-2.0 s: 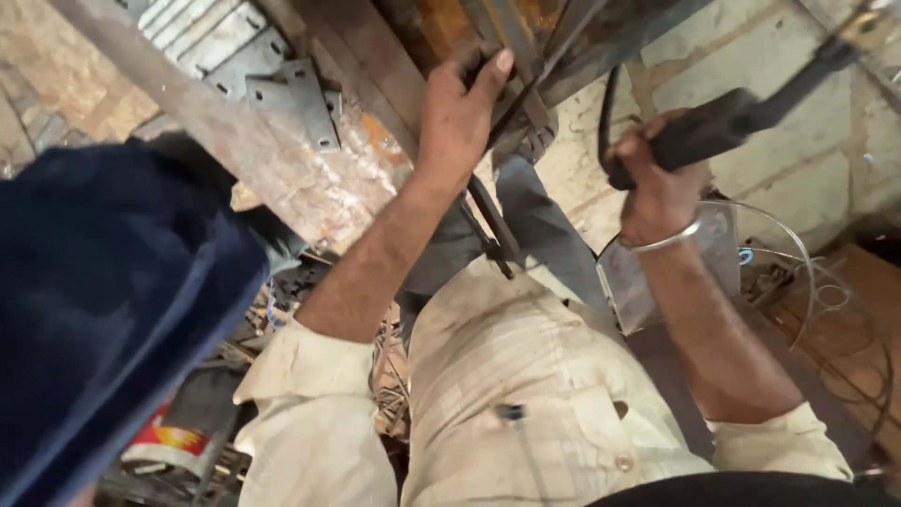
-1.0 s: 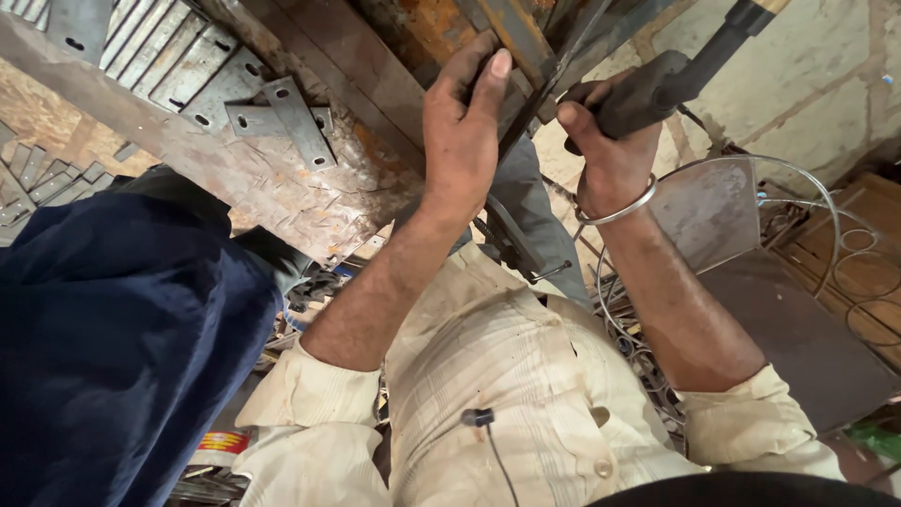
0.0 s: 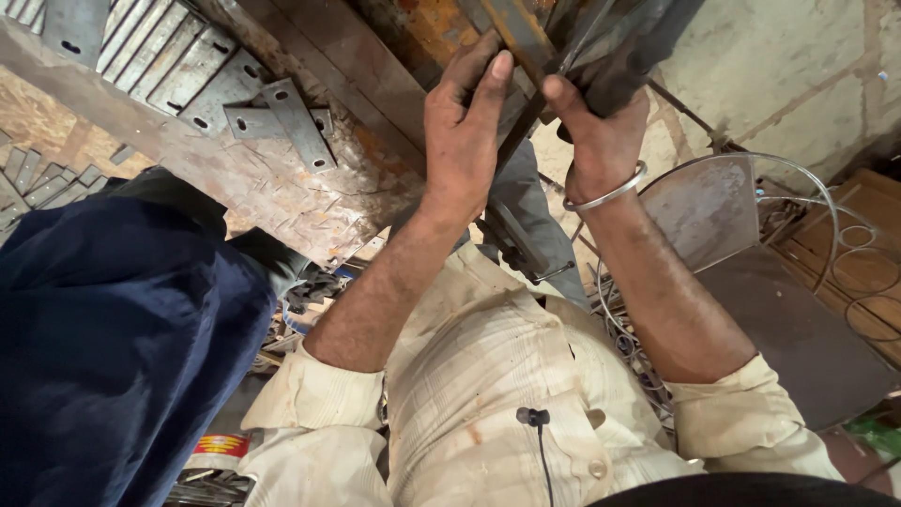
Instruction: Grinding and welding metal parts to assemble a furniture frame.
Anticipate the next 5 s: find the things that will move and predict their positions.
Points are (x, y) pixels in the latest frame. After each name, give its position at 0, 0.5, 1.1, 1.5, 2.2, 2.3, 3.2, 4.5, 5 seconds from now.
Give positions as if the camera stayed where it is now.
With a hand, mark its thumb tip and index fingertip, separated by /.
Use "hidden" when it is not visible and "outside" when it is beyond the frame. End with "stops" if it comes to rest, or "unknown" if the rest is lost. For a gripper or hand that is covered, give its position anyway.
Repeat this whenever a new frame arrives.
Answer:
black MIG welding torch: (633, 59) (620, 68) (614, 61) (712, 126) (845, 205) (842, 226) outside outside outside
left hand: (503, 64)/(508, 29) (494, 65)/(501, 51) (496, 65)/(505, 49) (473, 108)/(475, 92) (496, 176)/(477, 136) (500, 181)/(471, 140) (547, 284)/(528, 251) outside outside
right hand: (547, 84)/(572, 69) (538, 94)/(568, 98) (534, 89)/(556, 85) (619, 150)/(636, 148) (742, 209)/(758, 214) (741, 222)/(758, 225) (858, 135)/(808, 132) outside outside

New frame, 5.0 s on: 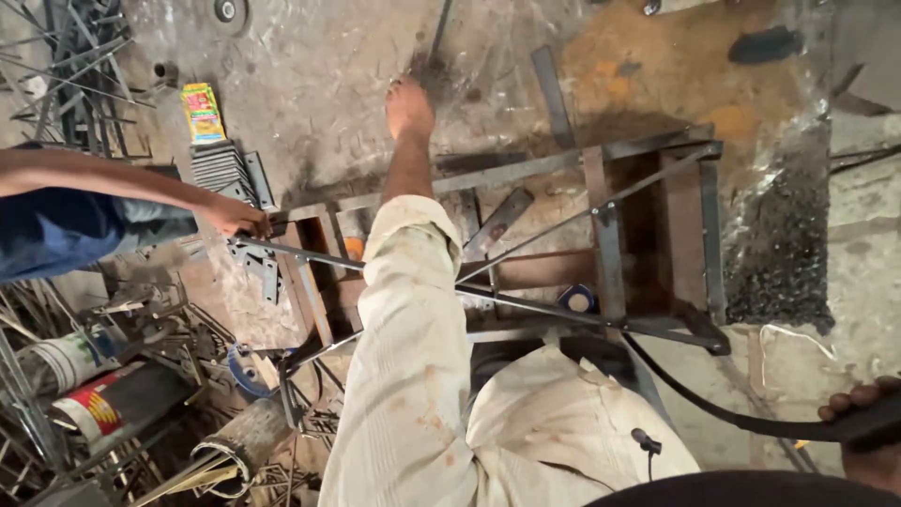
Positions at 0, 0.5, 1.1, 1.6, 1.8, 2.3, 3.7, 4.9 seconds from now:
black MIG welding torch: (876, 420) (864, 270) (831, 193) (844, 192) (860, 205) (804, 276) (634, 294) (617, 300)
long flat steel strip: (441, 31) (440, 99) (518, 148) (505, 126) (514, 118) (429, 215) (422, 176) (432, 205)
left hand: (424, 93)/(408, 81) (445, 115)/(449, 118) (500, 147)/(510, 117) (474, 111)/(493, 93) (481, 98)/(504, 93) (426, 230)/(427, 227) (421, 157)/(410, 160) (415, 151)/(402, 151)
right hand: (900, 402)/(881, 400) (895, 266)/(845, 269) (837, 195)/(792, 217) (854, 200)/(805, 219) (873, 210)/(819, 223) (805, 284)/(767, 292) (606, 315)/(611, 321) (592, 318)/(602, 328)

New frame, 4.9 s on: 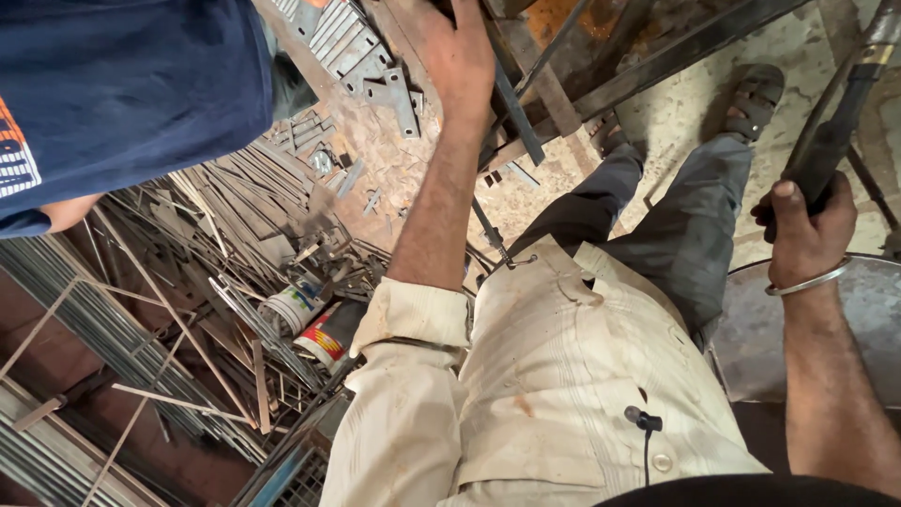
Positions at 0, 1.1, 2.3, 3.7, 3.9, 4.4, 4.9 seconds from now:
black MIG welding torch: (825, 148) (752, 154) (664, 185) (637, 171) stops
long flat steel strip: (500, 73) (508, 81) (514, 113) (511, 123) stops
left hand: outside (483, 7)/(477, 5) (486, 29)/(477, 29) (477, 33)/(472, 36) (478, 33)/(472, 35) (487, 26)/(471, 33) (478, 33)/(470, 36)
right hand: (781, 184)/(790, 192) (720, 192)/(784, 157) (676, 220)/(714, 175) (643, 207)/(688, 167) (636, 204)/(683, 163) (632, 203)/(675, 158) (643, 202)/(677, 152)

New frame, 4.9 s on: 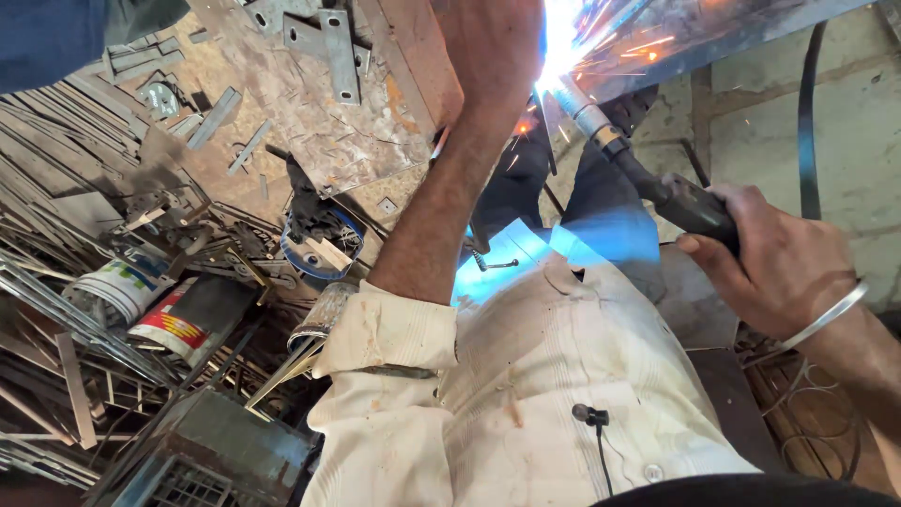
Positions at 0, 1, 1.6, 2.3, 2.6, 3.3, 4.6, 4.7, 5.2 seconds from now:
black MIG welding torch: (679, 199) (730, 189) (792, 221) outside (896, 188) outside (817, 184) (824, 187) (834, 183)
long flat steel strip: (541, 113) (535, 84) (388, 57) (332, 52) (304, 41) hidden hidden hidden hidden
left hand: outside outside outside/(375, 19) (356, 82)/(346, 92) (305, 10)/(315, 22) outside (443, 178)/(406, 130) (442, 182)/(406, 134) (440, 171)/(397, 137)
right hand: (683, 242)/(722, 191) (731, 237)/(764, 192) (789, 273)/(802, 253) (874, 235)/(877, 241) (880, 242)/(873, 214) outside (805, 239)/(804, 188) (810, 240)/(808, 187) (819, 241)/(819, 190)

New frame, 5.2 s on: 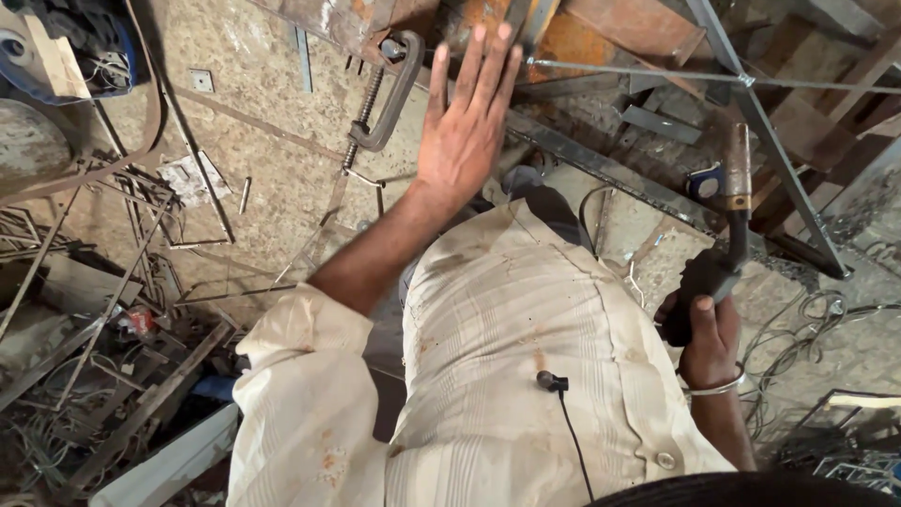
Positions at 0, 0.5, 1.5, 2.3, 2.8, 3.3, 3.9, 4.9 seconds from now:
black MIG welding torch: (714, 270) (718, 268) (705, 203) (618, 117) (597, 120) (597, 119) (593, 119) (606, 110)
left hand: (491, 110)/(510, 49) (506, 168)/(493, 176) (448, 62)/(444, 71) (599, 227)/(569, 133) (598, 230)/(566, 133) (598, 225)/(562, 129) (590, 223)/(554, 131) (599, 233)/(572, 129)
right hand: (707, 296)/(689, 276) (712, 294)/(693, 270) (708, 245)/(691, 237) (639, 158)/(635, 168) (624, 166)/(619, 172) (622, 161)/(618, 168) (614, 161)/(607, 162) (639, 157)/(639, 167)

